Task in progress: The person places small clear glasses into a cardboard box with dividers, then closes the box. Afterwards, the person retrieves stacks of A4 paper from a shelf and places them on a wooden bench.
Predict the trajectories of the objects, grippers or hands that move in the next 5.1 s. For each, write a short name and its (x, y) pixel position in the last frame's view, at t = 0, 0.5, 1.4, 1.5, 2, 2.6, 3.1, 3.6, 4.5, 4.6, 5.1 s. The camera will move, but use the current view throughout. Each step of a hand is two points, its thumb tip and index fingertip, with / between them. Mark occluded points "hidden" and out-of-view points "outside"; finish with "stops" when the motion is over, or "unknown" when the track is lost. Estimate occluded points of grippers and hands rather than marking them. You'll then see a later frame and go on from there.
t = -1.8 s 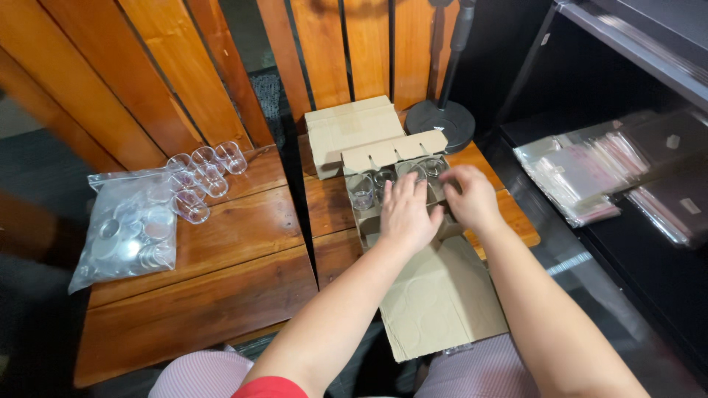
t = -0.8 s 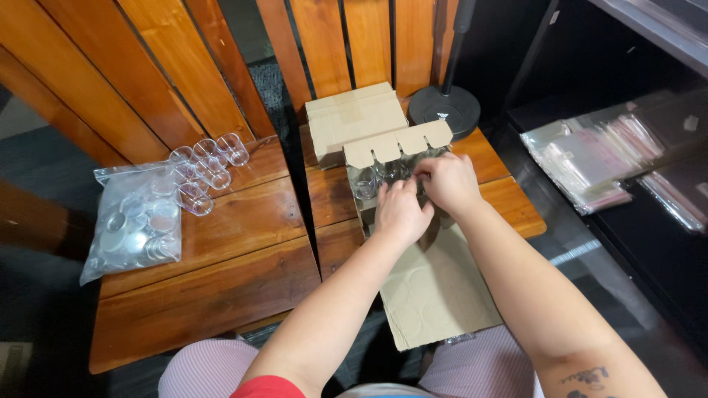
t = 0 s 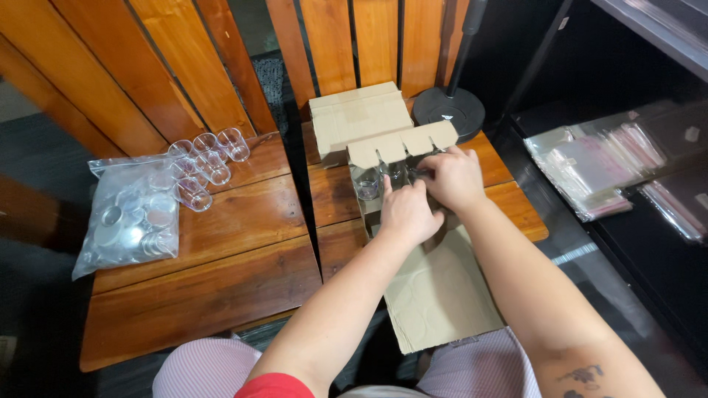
left hand: (441, 213)/(423, 196) (369, 157)/(348, 142) (371, 191)/(373, 172) (370, 187)/(382, 165) (373, 178)/(394, 158) (379, 186)/(391, 167) (385, 185)/(390, 167) (387, 176)/(390, 164) (407, 191)/(394, 167) stops
right hand: (426, 177)/(424, 172) (449, 139)/(451, 122) (445, 174)/(441, 156) (440, 168)/(427, 155) (415, 176)/(401, 158) (393, 184)/(402, 184) (390, 185)/(396, 193) (400, 172)/(403, 175) (436, 171)/(436, 159) stops

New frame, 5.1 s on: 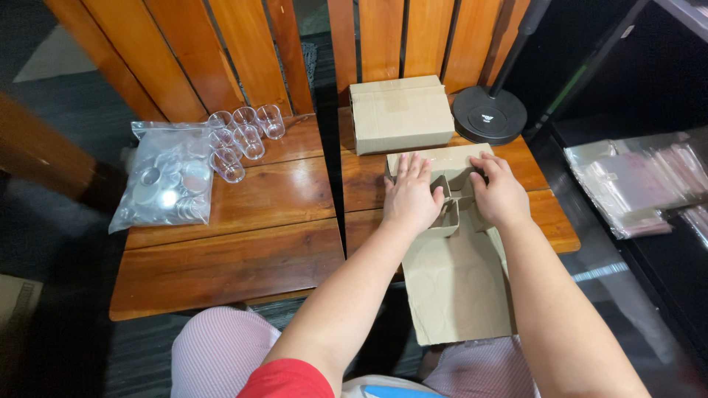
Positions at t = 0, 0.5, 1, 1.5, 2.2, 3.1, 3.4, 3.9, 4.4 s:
open cardboard box with dividers: (451, 223) (467, 222) (477, 221) (467, 223) (465, 215) (465, 215) (465, 215) (465, 215) (471, 217)
small clear glass: (228, 166) (228, 166) (228, 166) (228, 166) (217, 166) (304, 151) (414, 153) (439, 169) (438, 170)
left hand: (439, 191)/(428, 164) (457, 185)/(451, 158) (469, 180)/(465, 154) (445, 183)/(444, 167) (220, 177)/(194, 159) (310, 176)/(288, 149) (411, 181)/(393, 148) (431, 198)/(424, 181) (428, 190)/(421, 186)
right hand: (472, 175)/(473, 162) (495, 183)/(497, 163) (508, 183)/(511, 163) (503, 178)/(509, 165) (261, 172)/(254, 156) (309, 172)/(314, 132) (405, 173)/(413, 129) (444, 180)/(438, 154) (437, 185)/(430, 160)

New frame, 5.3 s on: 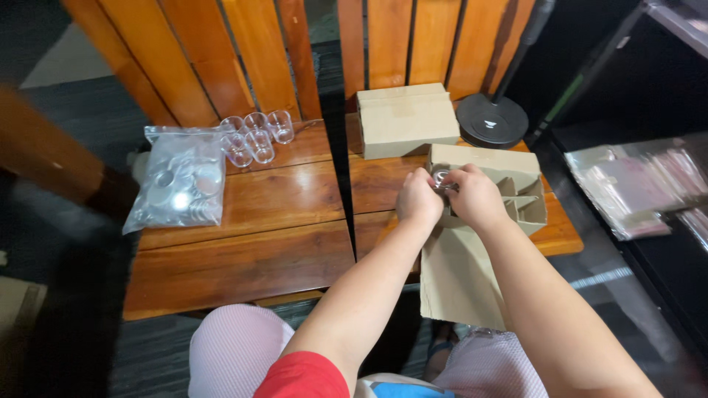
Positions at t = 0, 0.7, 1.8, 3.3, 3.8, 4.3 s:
small clear glass: (260, 147) (260, 147) (291, 155) (479, 179) (474, 186) (475, 187)
left hand: (433, 193)/(434, 187) (310, 162)/(299, 153) (293, 169)/(278, 155) (469, 212)/(461, 189) (465, 205)/(459, 189) (466, 203)/(461, 186)
right hand: (450, 193)/(448, 185) (353, 162)/(348, 153) (285, 162)/(298, 144) (468, 181)/(488, 174) (465, 192)/(487, 179) (467, 192)/(483, 175)

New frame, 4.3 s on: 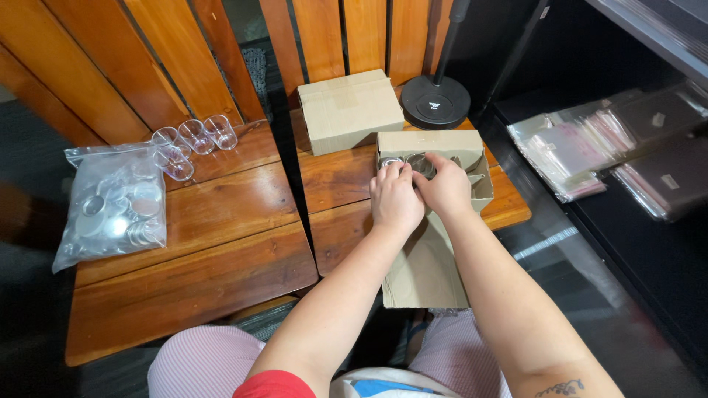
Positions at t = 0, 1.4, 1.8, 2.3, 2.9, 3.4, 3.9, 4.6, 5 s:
small clear glass: (176, 164) (176, 164) (177, 164) (189, 171) (385, 136) (468, 153) (464, 165) (461, 157) (452, 167)
left hand: (414, 184)/(408, 167) (209, 162)/(198, 153) (184, 170)/(162, 166) (204, 174)/(175, 167) (392, 152)/(367, 129) (451, 182)/(450, 149) (445, 185)/(443, 153) (439, 179)/(436, 164) (441, 182)/(435, 165)
right hand: (414, 173)/(428, 153) (255, 165)/(258, 152) (182, 176)/(188, 158) (199, 190)/(198, 155) (387, 155)/(397, 116) (467, 170)/(474, 130) (465, 178)/(463, 149) (460, 175)/(454, 140) (451, 181)/(446, 161)

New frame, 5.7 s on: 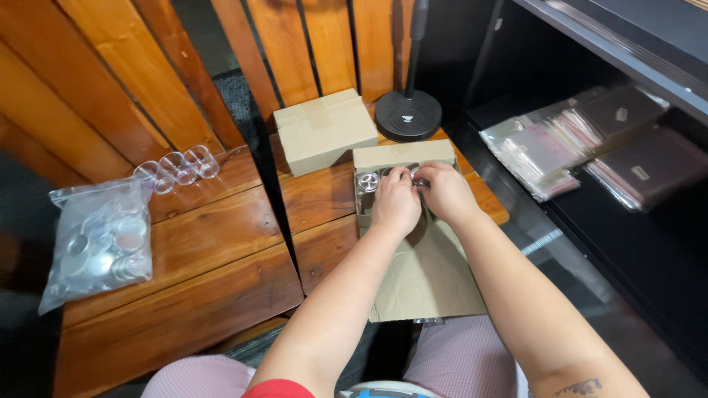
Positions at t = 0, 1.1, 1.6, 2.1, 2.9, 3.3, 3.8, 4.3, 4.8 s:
small clear glass: (202, 161) (201, 159) (208, 160) (333, 138) (467, 151) (451, 164) (447, 169) (446, 170) (440, 170)
left hand: (415, 189)/(407, 174) (206, 176)/(196, 169) (212, 181)/(198, 163) (337, 176)/(322, 146) (449, 186)/(450, 154) (443, 193)/(437, 168) (441, 180)/(435, 163) (433, 177)/(430, 163) (271, 171)/(267, 157)
right hand: (418, 191)/(416, 181) (231, 170)/(228, 160) (195, 171)/(210, 150) (326, 149)/(345, 125) (453, 157)/(475, 138) (440, 176)/(459, 152) (439, 178)/(454, 156) (440, 179)/(453, 158) (327, 145)/(328, 130)

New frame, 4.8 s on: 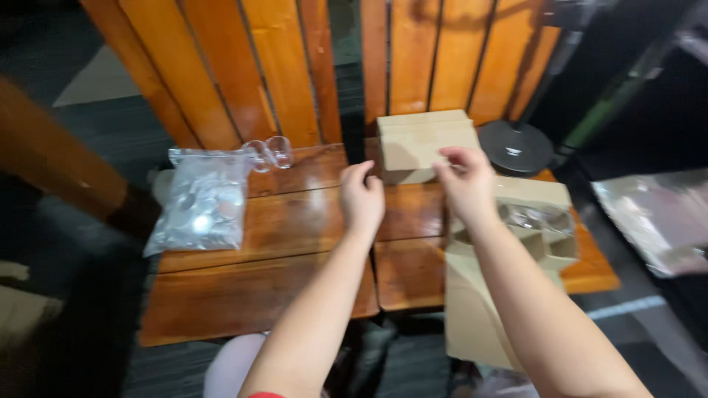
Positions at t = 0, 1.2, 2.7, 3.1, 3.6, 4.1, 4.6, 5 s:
small clear glass: (279, 153) (300, 157) (472, 226) (472, 229) (469, 232) (462, 230) stops
small clear glass: (257, 156) (257, 156) (257, 156) (257, 156) (257, 156) (257, 156) (262, 156) (320, 180)
left hand: (371, 178)/(372, 163) (308, 186)/(290, 166) (460, 244)/(454, 216) (463, 252)/(456, 212) (455, 255)/(462, 213) (330, 178)/(324, 164) (271, 162)/(268, 160) (343, 185)/(337, 185)
right hand: (438, 165)/(444, 150) (293, 172)/(306, 151) (461, 240)/(482, 212) (461, 246)/(476, 219) (460, 245)/(477, 219) (372, 198)/(379, 180) (302, 193)/(306, 177) (340, 197)/(345, 161)

